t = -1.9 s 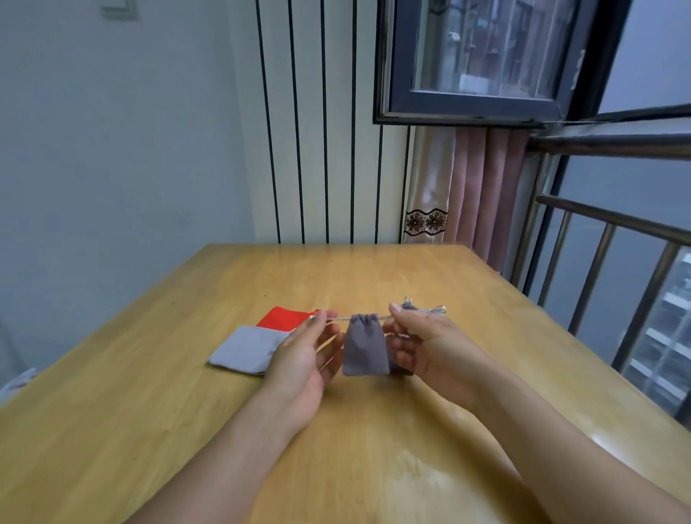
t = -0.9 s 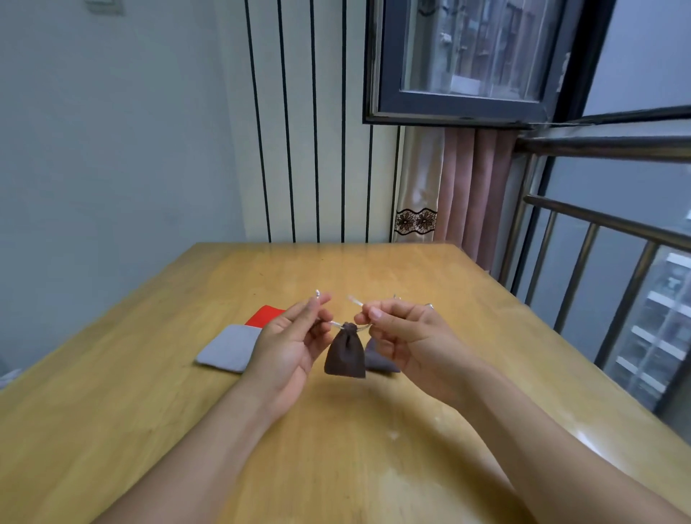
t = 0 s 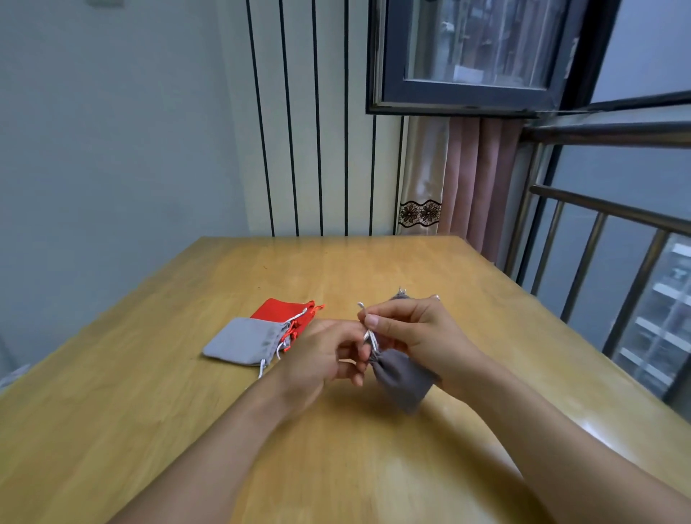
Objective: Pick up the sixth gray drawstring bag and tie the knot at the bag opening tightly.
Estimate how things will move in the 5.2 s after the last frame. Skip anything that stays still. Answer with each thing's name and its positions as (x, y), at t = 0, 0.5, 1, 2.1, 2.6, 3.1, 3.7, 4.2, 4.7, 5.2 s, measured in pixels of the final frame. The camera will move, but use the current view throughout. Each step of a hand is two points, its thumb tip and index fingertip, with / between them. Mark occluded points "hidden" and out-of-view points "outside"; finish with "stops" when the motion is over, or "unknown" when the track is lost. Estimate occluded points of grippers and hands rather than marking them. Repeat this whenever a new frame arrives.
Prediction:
dark gray drawstring bag: (402, 378) (386, 362) (370, 363) (364, 365) (364, 322) (369, 340) (388, 374) (345, 348) (355, 340) (350, 370)
left hand: (373, 337)/(373, 355) (356, 320)/(367, 330) (354, 318)/(356, 316) (353, 322)/(363, 312) (328, 285)/(341, 291) (328, 295)/(331, 307) (358, 352)/(354, 369) (348, 301)/(365, 312) (354, 309)/(360, 311) (363, 328)/(378, 349)
right hand: (367, 322)/(360, 324) (370, 322)/(369, 319) (357, 332)/(355, 331) (366, 317)/(365, 336) (396, 276)/(388, 285) (395, 277)/(405, 303) (368, 339)/(401, 367) (364, 325)/(368, 339) (372, 332)/(369, 333) (369, 340)/(371, 333)

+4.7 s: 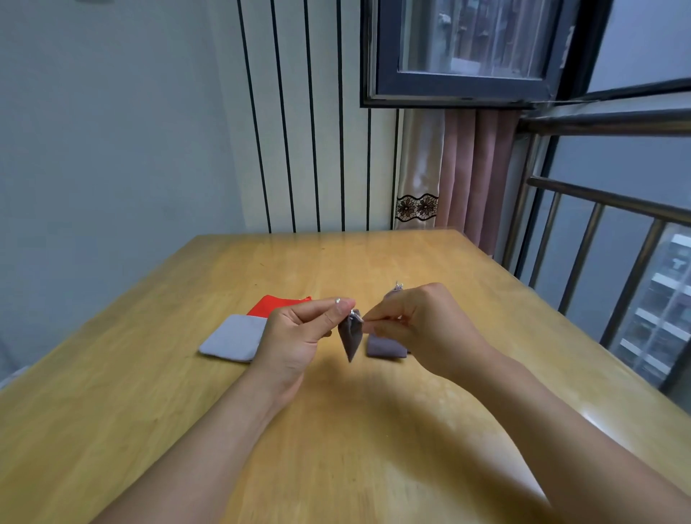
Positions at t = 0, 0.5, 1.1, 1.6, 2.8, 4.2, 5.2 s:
dark gray drawstring bag: (351, 335) (346, 364) (343, 364) (350, 352) (360, 353) (359, 356) (352, 338)
left hand: (349, 303)/(355, 305) (359, 322)/(373, 343) (360, 321)/(372, 327) (350, 325)/(345, 306) (358, 314)/(363, 309) (357, 317)/(363, 303) (330, 300)/(339, 304)
right hand: (367, 326)/(365, 327) (365, 334)/(366, 328) (368, 324)/(376, 332) (383, 326)/(376, 318) (367, 319)/(361, 319) (360, 312)/(364, 328) (370, 310)/(386, 318)

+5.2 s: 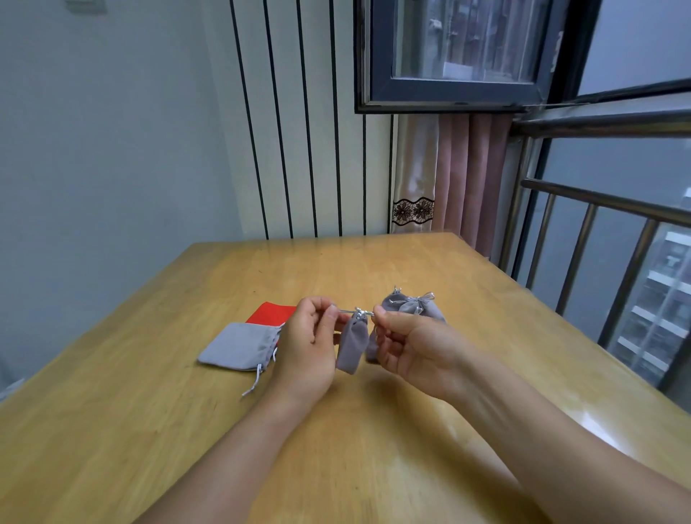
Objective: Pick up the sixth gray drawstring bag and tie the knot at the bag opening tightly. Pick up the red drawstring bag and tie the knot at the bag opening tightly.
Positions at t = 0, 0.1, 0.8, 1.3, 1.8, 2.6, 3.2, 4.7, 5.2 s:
dark gray drawstring bag: (352, 344) (351, 344) (379, 340) hidden hidden (398, 350) stops
red drawstring bag: (272, 314) (272, 314) (280, 315) (343, 337) (334, 336) (340, 296) (340, 341) (352, 339) (358, 378)
red drawstring bag: hidden hidden hidden (339, 349) (334, 355) (315, 338) stops
stack of light gray drawstring bags: (240, 346) (240, 346) (225, 345) (272, 347) (269, 338) (243, 339) stops
left hand: (329, 306)/(338, 310) (326, 304)/(336, 307) (305, 340)/(283, 325) (344, 358)/(340, 352) (335, 361)/(336, 344) (328, 337)/(309, 289) (328, 298)/(344, 305) (332, 306)/(336, 290) (348, 303)/(363, 322)
right hand: (369, 315)/(385, 323) (369, 314)/(380, 322) (351, 339)/(353, 322) (359, 347)/(354, 334) (360, 343)/(355, 334) (381, 301)/(377, 311) (370, 309)/(361, 315) (379, 303)/(367, 291) (366, 302)/(364, 321)

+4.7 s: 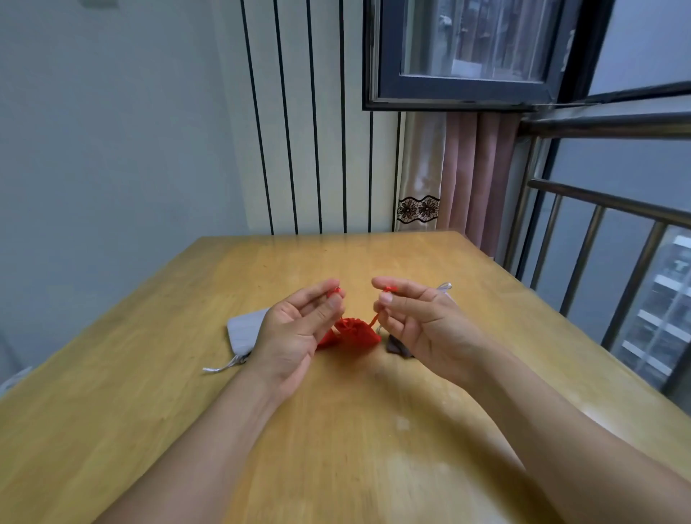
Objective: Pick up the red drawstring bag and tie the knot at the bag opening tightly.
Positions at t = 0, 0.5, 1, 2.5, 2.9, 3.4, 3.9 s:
red drawstring bag: (355, 334) (361, 372) (379, 395) (380, 367) (377, 361) (374, 369) (368, 373)
left hand: (336, 301)/(340, 286) (352, 298)/(366, 317) (371, 304)/(389, 335) (358, 308)/(361, 308) (356, 313)/(353, 307) (366, 325)/(365, 315) (361, 325)/(364, 315)
right hand: (382, 300)/(371, 287) (371, 297)/(368, 316) (369, 301)/(366, 313) (352, 322)/(362, 329) (361, 320)/(355, 318) (359, 331)/(361, 342) (363, 334)/(363, 341)

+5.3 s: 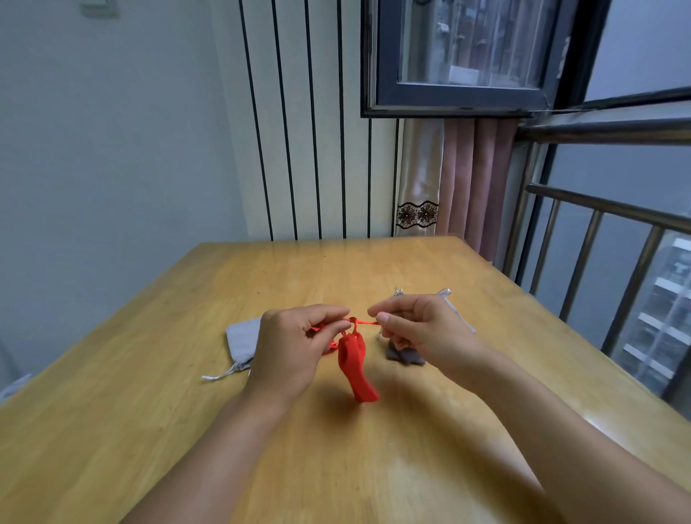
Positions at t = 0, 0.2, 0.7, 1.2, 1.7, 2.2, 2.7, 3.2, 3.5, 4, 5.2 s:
red drawstring bag: (356, 366) (370, 362) (364, 354) (355, 365) (353, 365) (352, 367) (355, 385) (350, 382) (348, 384) (347, 389) (365, 371)
left hand: (348, 325)/(350, 308) (340, 325)/(343, 315) (345, 301)/(329, 333) (355, 314)/(343, 350) (345, 306)/(360, 324) (356, 327)/(364, 329) (364, 346)/(367, 361) (361, 342)/(364, 346) (355, 338)/(354, 320) (361, 347)/(366, 324) (362, 332)/(362, 331)
right hand: (378, 316)/(370, 319) (382, 310)/(385, 335) (393, 284)/(403, 303) (362, 316)/(380, 319) (372, 335)/(373, 350) (363, 325)/(368, 333) (368, 343)/(367, 344) (366, 338)/(373, 343) (366, 336)/(373, 341) (361, 348)/(357, 350) (365, 340)/(363, 344)

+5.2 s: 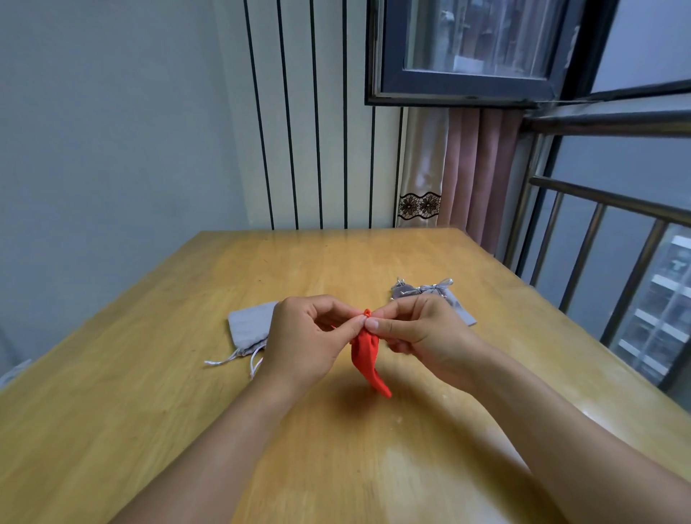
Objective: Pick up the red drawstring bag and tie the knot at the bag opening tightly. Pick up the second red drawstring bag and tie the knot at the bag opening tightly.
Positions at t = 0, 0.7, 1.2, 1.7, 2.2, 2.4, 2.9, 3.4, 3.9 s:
red drawstring bag: (367, 358) (367, 352) (372, 354) (373, 357) (377, 361) (368, 348) (374, 347) (364, 337) (385, 333)
left hand: (365, 319)/(365, 318) (361, 315)/(364, 310) (362, 316)/(370, 315) (368, 322)/(375, 316) (368, 327)/(368, 329) (357, 316)/(353, 317) (357, 315)/(362, 312) (348, 308)/(354, 304) (330, 320)/(329, 324)
right hand: (368, 327)/(366, 331) (370, 315)/(365, 330) (366, 316)/(362, 328) (366, 320)/(363, 332) (367, 315)/(368, 327) (375, 304)/(386, 322) (376, 303)/(378, 321) (364, 311)/(364, 309) (369, 331)/(371, 304)

